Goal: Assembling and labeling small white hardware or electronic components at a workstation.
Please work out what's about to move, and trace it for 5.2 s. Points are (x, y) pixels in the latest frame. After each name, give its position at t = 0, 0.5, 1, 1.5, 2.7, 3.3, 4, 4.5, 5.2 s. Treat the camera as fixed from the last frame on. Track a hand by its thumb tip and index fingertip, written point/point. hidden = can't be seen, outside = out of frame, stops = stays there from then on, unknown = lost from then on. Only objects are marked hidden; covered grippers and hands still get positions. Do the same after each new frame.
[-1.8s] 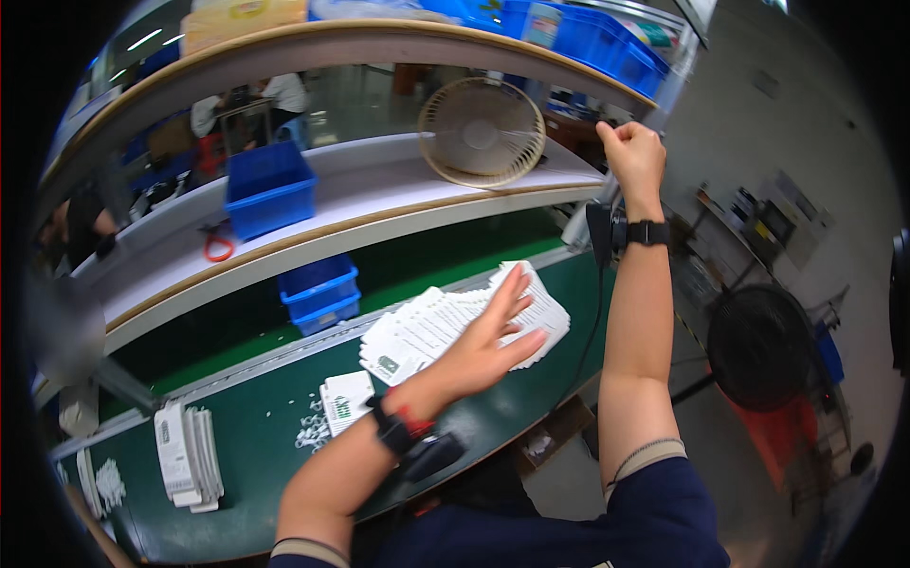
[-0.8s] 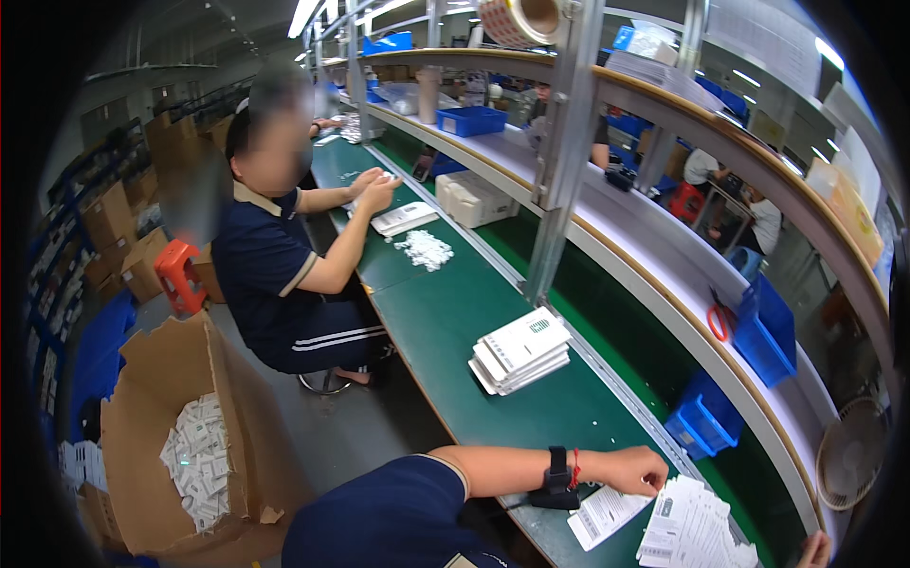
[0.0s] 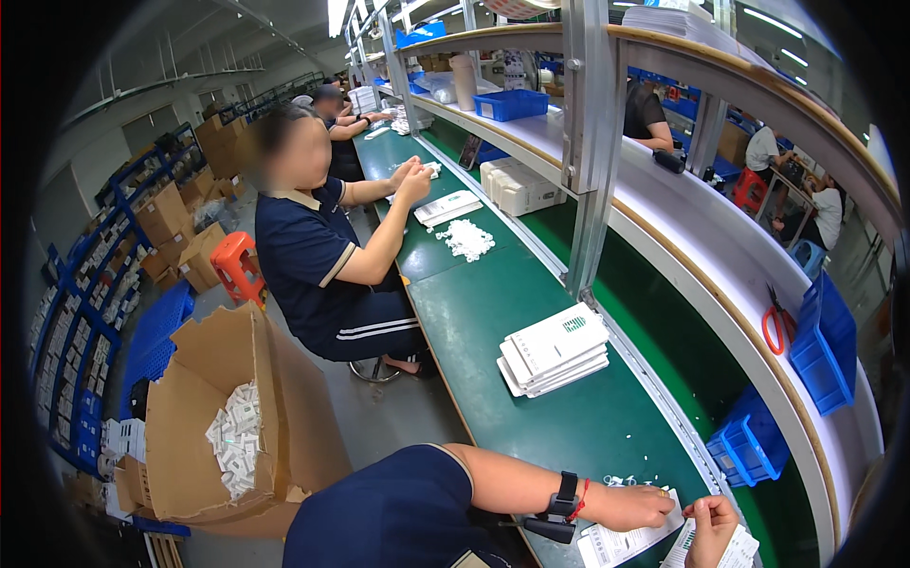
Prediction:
small white plastic ring: hidden (677, 514) (668, 514) (664, 517) (659, 515) (658, 515) (657, 514) (657, 510) (648, 510)
left hand: (645, 526)/(645, 524) (672, 510)/(678, 508) (668, 523)/(675, 517) (660, 523)/(663, 519) (655, 518)/(659, 514) (653, 516)/(657, 515) (653, 520)/(658, 515) (654, 517)/(659, 514) (643, 518)/(654, 514)
right hand: (699, 507)/(694, 509) (675, 525)/(676, 510) (670, 524)/(667, 522) (668, 522)/(664, 523) (666, 515)/(663, 519) (665, 516)/(662, 520) (665, 515)/(662, 519) (661, 515)/(661, 517) (650, 516)/(648, 515)

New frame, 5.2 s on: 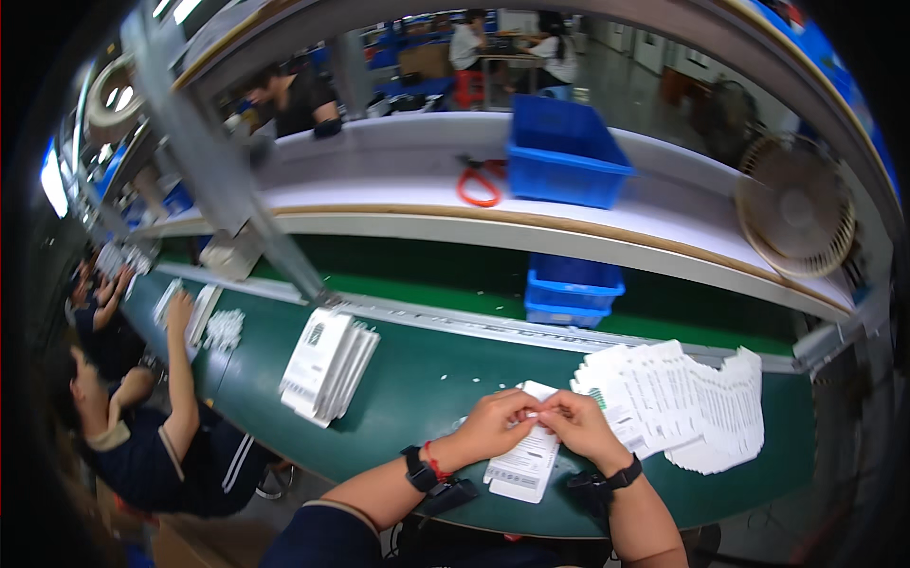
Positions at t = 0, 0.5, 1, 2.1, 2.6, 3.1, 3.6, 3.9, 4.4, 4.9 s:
small white plastic ring: (533, 413) (532, 415) hidden hidden hidden hidden hidden (554, 402) (538, 414) (536, 414)

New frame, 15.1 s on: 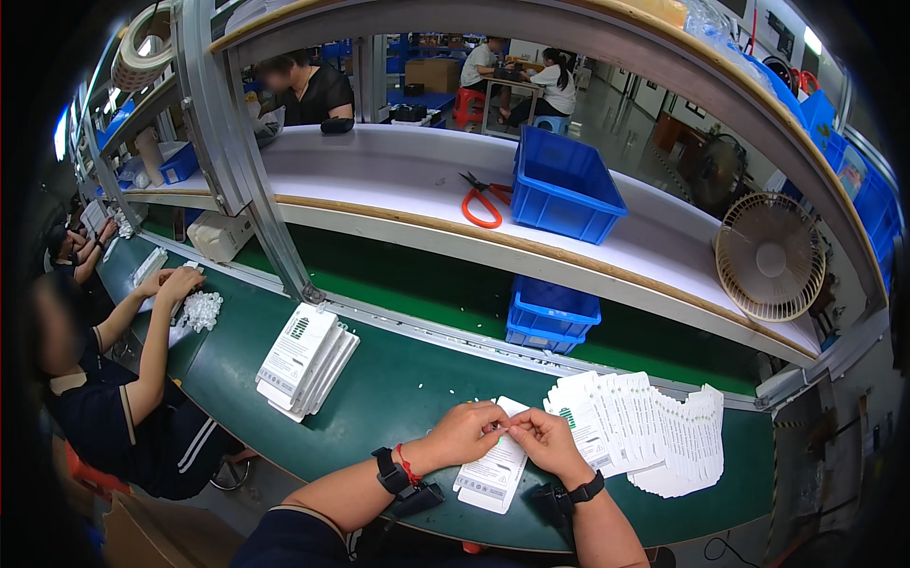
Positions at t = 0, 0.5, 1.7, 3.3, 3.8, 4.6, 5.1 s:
left hand: (502, 433)/(504, 428) (497, 433)/(504, 429) (505, 436)/(504, 429) (503, 435)/(505, 428) (510, 436)/(514, 424) (480, 398)/(491, 396) (428, 362)/(433, 358)

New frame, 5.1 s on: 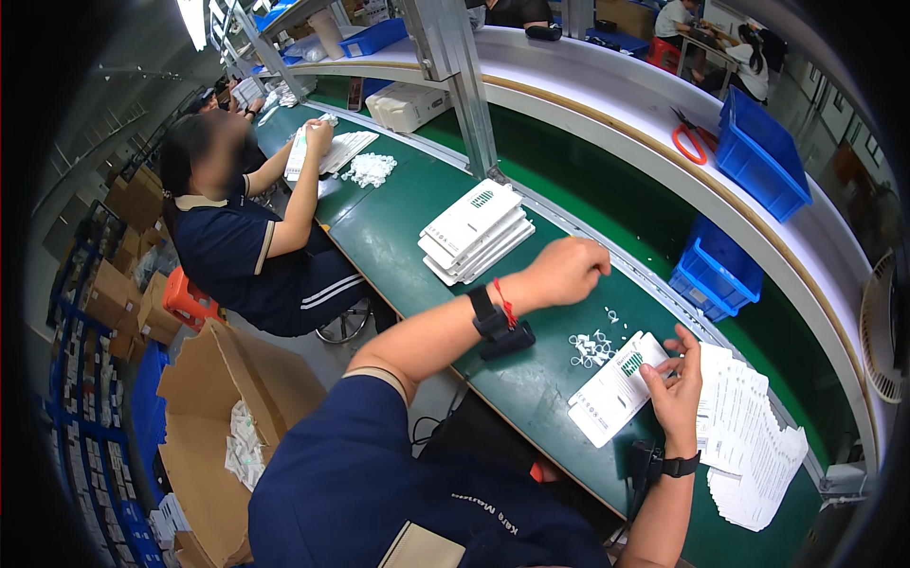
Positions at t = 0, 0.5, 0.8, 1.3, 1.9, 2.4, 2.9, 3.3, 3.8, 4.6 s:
left hand: (595, 274)/(602, 273) (566, 251)/(585, 214) (551, 270)/(577, 243) (603, 242)/(603, 230) (607, 249)/(621, 222) (566, 253)/(568, 249) (608, 249)/(611, 227) (393, 302)/(366, 293) (395, 312)/(361, 304) (604, 385)/(608, 366)
right hand: (645, 371)/(677, 331) (683, 382)/(703, 330) (694, 378)/(704, 320) (672, 286)/(671, 282) (629, 290)/(641, 231) (638, 315)/(643, 314) (616, 337)/(625, 312) (621, 352)/(626, 340) (610, 366)/(615, 354) (666, 376)/(670, 373)

